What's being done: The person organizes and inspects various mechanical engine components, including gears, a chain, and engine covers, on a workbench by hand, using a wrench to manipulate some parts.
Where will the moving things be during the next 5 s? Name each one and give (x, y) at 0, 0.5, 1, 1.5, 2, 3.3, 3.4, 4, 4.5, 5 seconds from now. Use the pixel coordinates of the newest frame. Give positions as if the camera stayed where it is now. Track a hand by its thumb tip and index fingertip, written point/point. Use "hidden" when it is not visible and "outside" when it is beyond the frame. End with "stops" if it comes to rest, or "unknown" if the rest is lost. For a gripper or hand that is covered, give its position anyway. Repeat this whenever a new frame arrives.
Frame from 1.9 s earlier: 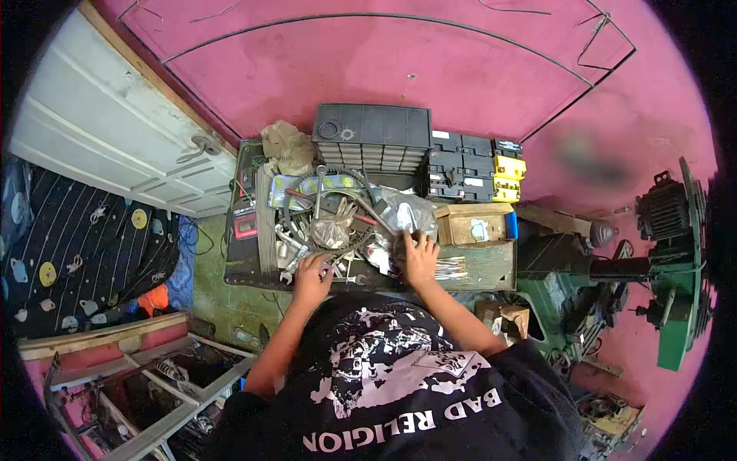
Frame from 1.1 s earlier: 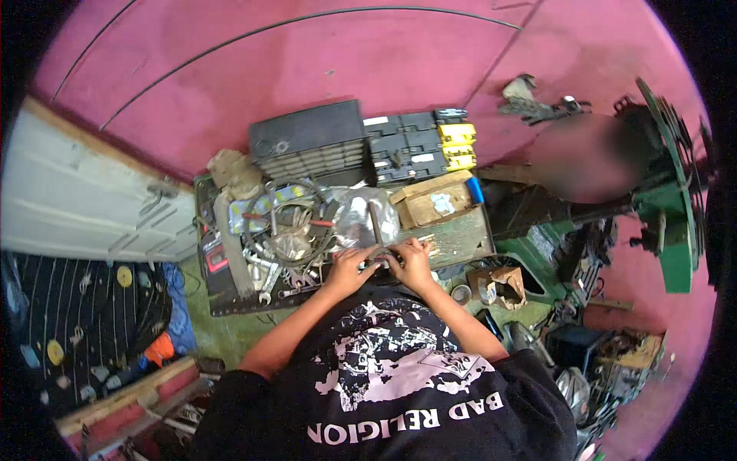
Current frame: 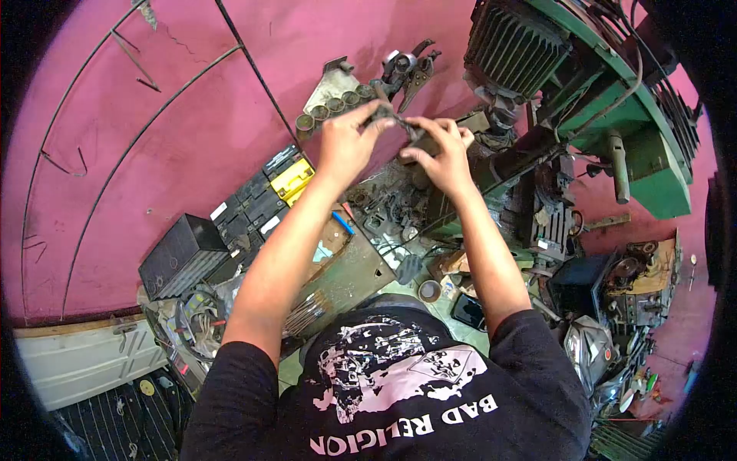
dark metal T-shaped tool: (394, 115) (387, 78) (378, 86) (376, 97) stops
chrome socket wrench: (188, 322) (188, 322) (188, 322) (188, 322) (188, 322) (246, 329) (271, 314) (393, 173) (389, 84) (384, 70)
left hand: (393, 123)/(384, 107) (382, 57)/(375, 54) (359, 84)/(353, 69) (285, 275)/(282, 266) (231, 351)/(224, 344) (239, 348)/(237, 339) (254, 340)/(253, 330) (365, 174)/(368, 165) (369, 86)/(356, 74) (372, 61)/(365, 63)
right hand: (403, 156)/(412, 123) (383, 88)/(395, 80) (385, 98)/(402, 86) (336, 277)/(332, 264) (273, 342)/(267, 333) (244, 320)/(244, 319) (277, 307)/(276, 305) (405, 187)/(408, 172) (408, 84)/(414, 76) (399, 65)/(402, 53)

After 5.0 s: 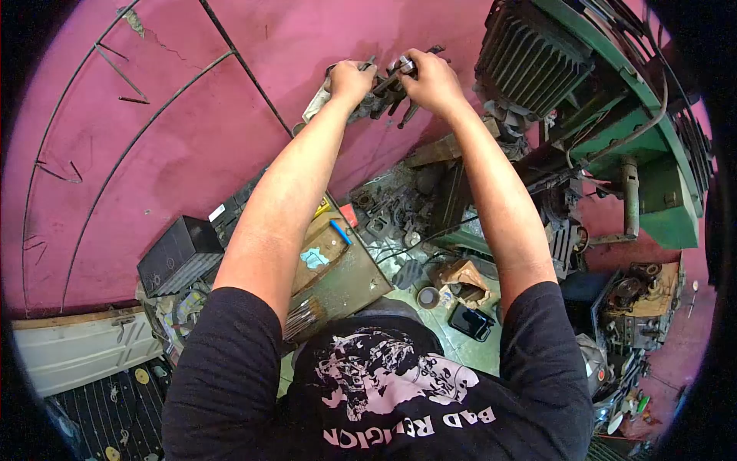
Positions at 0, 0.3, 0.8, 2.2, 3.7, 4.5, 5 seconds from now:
red-handled tool: hidden hidden hidden (211, 320) (366, 159) (401, 89) (416, 83)
left hand: (377, 66)/(370, 68) (375, 77)/(367, 78) (323, 184)/(320, 172) (190, 326)/(188, 327) (359, 208)/(375, 199) (397, 98)/(399, 89) (349, 237)/(342, 218)
right hand: (404, 74)/(408, 60) (394, 88)/(391, 78) (391, 101)/(379, 86) (221, 322)/(220, 316) (362, 129)/(360, 114) (384, 115)/(394, 97) (376, 159)/(393, 136)

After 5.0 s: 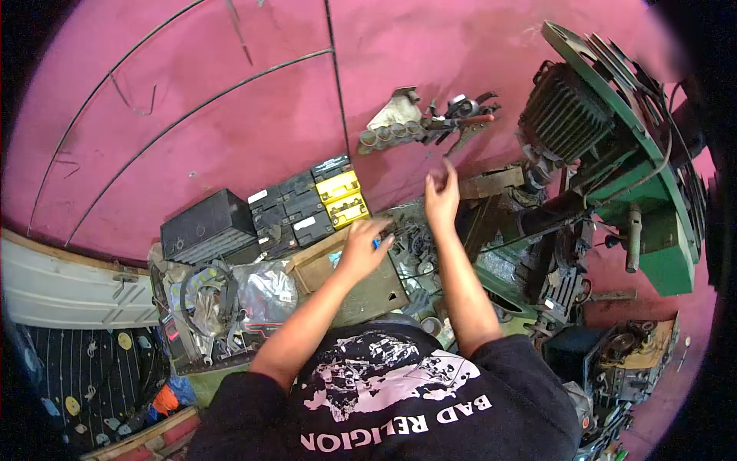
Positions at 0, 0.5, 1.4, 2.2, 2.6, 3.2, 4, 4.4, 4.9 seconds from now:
small knotted plastic bag of parts: (208, 313) (208, 313) (208, 313) (196, 322) (181, 325) (227, 311) (289, 160) (276, 112) (286, 137)
left hand: (392, 240)/(388, 221) (257, 331)/(240, 318) (217, 335)/(197, 315) (193, 328)/(189, 327) (171, 319)/(165, 315) (213, 302)/(207, 294) (228, 119)/(235, 116) (235, 59)/(234, 65) (260, 127)/(262, 119)
right hand: (427, 177)/(445, 160) (323, 318)/(321, 305) (235, 311)/(226, 299) (190, 321)/(189, 318) (170, 316)/(169, 310) (209, 301)/(212, 295) (260, 102)/(266, 90) (260, 46)/(265, 44) (270, 103)/(273, 94)

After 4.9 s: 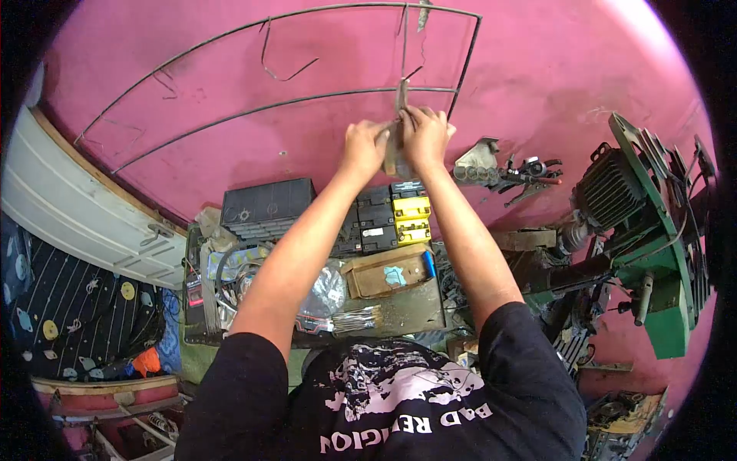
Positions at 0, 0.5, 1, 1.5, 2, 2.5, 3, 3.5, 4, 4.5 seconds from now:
short dark belt loop: hidden (273, 286) (270, 289) (258, 300) (281, 281) (374, 210) (411, 79) (399, 100) stops
left hand: (388, 134)/(390, 127) (283, 320)/(284, 315) (260, 305)/(256, 294) (258, 309)/(253, 297) (274, 292)/(267, 281) (368, 226)/(361, 212) (408, 86)/(399, 90) (372, 146)/(367, 141) (260, 298)/(258, 295) (275, 304)/(272, 291)
right hand: (401, 117)/(403, 110) (342, 317)/(339, 306) (288, 281)/(285, 268) (260, 304)/(261, 293) (286, 296)/(298, 269) (380, 230)/(394, 190) (421, 90)/(427, 62) (401, 164)/(406, 138) (313, 300)/(310, 281) (287, 300)/(291, 288)

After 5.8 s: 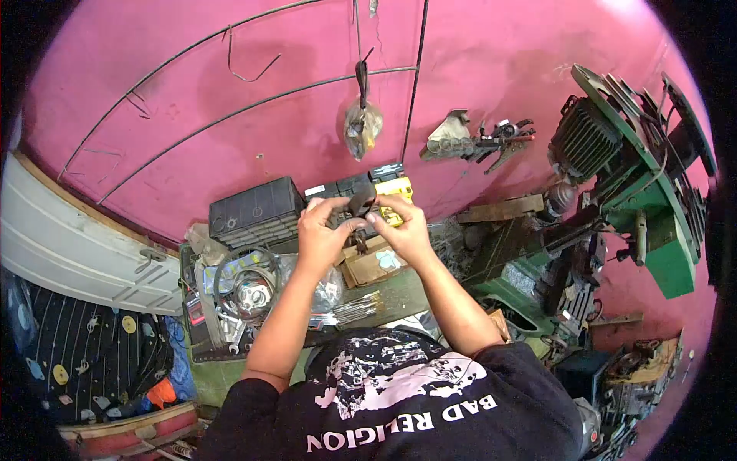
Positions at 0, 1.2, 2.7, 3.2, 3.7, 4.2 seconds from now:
wide dark belt loop: (362, 204) (359, 93) stops
left hand: (360, 221)/(346, 202) (361, 141)/(355, 136) (244, 323)/(240, 313) (244, 308)/(235, 307) (236, 315)/(229, 308) (235, 309)/(228, 303)
right hand: (369, 218)/(372, 201) (366, 143)/(367, 128) (277, 303)/(277, 290) (262, 290)/(257, 278) (257, 291)/(254, 281) (248, 286)/(249, 278)

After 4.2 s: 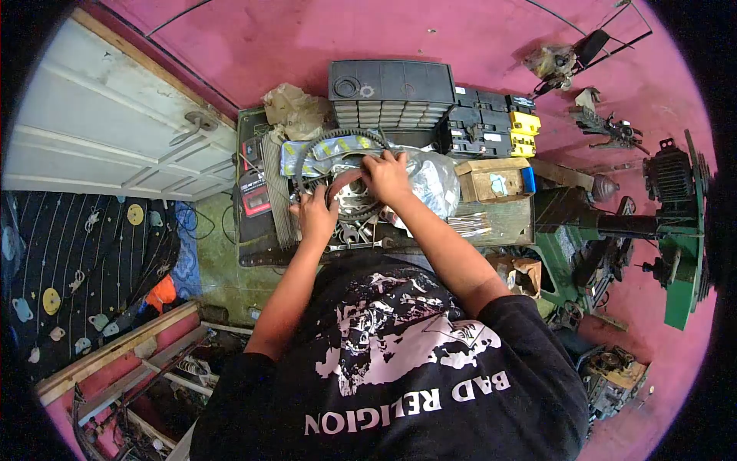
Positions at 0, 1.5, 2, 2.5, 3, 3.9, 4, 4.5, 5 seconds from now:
reddish-brown sanding belt: (351, 187) (421, 201) (428, 195) (428, 193) (449, 170) (475, 5) (472, 7) (502, 4) (502, 4)
reddish-brown sanding belt: (354, 194) (422, 206) (431, 201) (435, 200) (443, 193) (443, 193) (443, 193) (443, 193) (429, 194)
left hand: (335, 202)/(324, 192) (405, 201)/(397, 189) (417, 193)/(415, 181) (422, 188)/(417, 180) (419, 187)/(422, 172) outside (489, 9)/(481, 6) (432, 159)/(422, 143) (400, 181)/(401, 167)
right hand: (364, 175)/(368, 164) (440, 193)/(448, 189) (446, 191)/(449, 180) (446, 187)/(450, 178) (492, 160)/(493, 150) (530, 17)/(536, 18) (524, 25)/(531, 26) (455, 149)/(461, 144) (425, 187)/(428, 175)

